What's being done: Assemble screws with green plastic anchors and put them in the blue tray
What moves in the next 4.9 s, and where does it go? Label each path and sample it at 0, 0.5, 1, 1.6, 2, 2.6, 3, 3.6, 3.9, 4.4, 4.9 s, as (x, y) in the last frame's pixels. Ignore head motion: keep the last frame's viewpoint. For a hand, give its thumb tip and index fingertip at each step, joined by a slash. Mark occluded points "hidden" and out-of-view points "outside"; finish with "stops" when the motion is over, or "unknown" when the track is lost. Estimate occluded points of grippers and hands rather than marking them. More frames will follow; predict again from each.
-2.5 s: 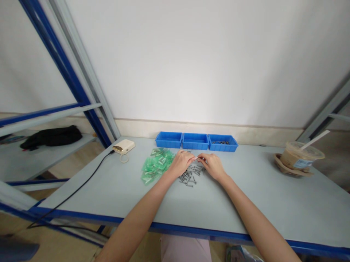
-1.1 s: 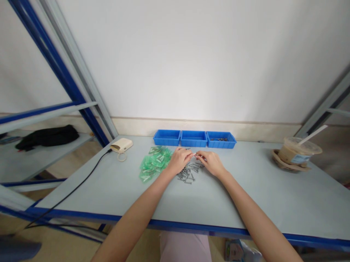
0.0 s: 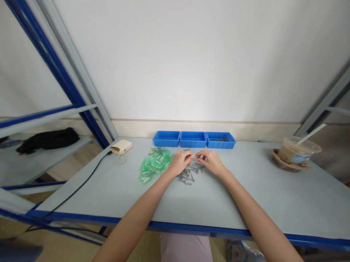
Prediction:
left hand: (194, 156)/(192, 163) (193, 153)/(192, 160) (187, 156)/(185, 154) (186, 158)/(186, 157) (190, 159)/(189, 158) (190, 155)/(190, 156) (189, 154)/(190, 155) (189, 153)/(189, 156) (189, 153)/(188, 157) stops
right hand: (196, 158)/(195, 158) (196, 156)/(195, 157) (207, 141)/(206, 137) (192, 155)/(192, 155) (197, 154)/(196, 156) (194, 155)/(194, 154) (193, 155)/(192, 154) (192, 154)/(191, 155) (192, 156)/(191, 155) (192, 157)/(191, 151) (193, 156)/(192, 155)

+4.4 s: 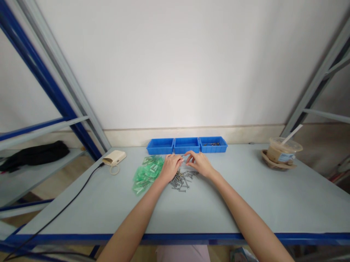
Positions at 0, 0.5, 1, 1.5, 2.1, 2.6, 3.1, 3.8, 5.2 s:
metal screw: (185, 157) (187, 160) (186, 159) (195, 147) hidden hidden hidden hidden hidden
left hand: (183, 160)/(183, 164) (184, 160)/(183, 166) (184, 160)/(184, 163) (178, 153)/(178, 154) (175, 154)/(175, 159) (177, 156)/(176, 161) (183, 162)/(184, 163) (185, 161)/(184, 165) (185, 161)/(184, 164)
right hand: (186, 163)/(185, 158) (187, 162)/(186, 162) (187, 159)/(186, 160) (196, 148)/(196, 149) (180, 168)/(177, 166) (182, 172)/(181, 171) (187, 162)/(185, 161) (189, 162)/(187, 163) (188, 161)/(188, 163)

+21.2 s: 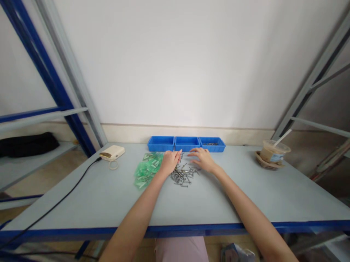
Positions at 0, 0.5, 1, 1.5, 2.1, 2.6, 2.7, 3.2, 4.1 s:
left hand: (182, 150)/(180, 160) (186, 157)/(182, 161) (189, 164)/(187, 164) (190, 160)/(187, 162) (190, 159)/(189, 161) (190, 159)/(189, 160) (190, 159)/(190, 159) (191, 158)/(190, 161) (173, 147)/(176, 156)
right hand: (194, 155)/(192, 153) (190, 165)/(190, 164) (190, 164)/(190, 163) (192, 159)/(191, 159) (192, 159)/(191, 160) (192, 157)/(191, 158) (193, 156)/(192, 159) (194, 157)/(191, 160) (204, 141)/(202, 138)

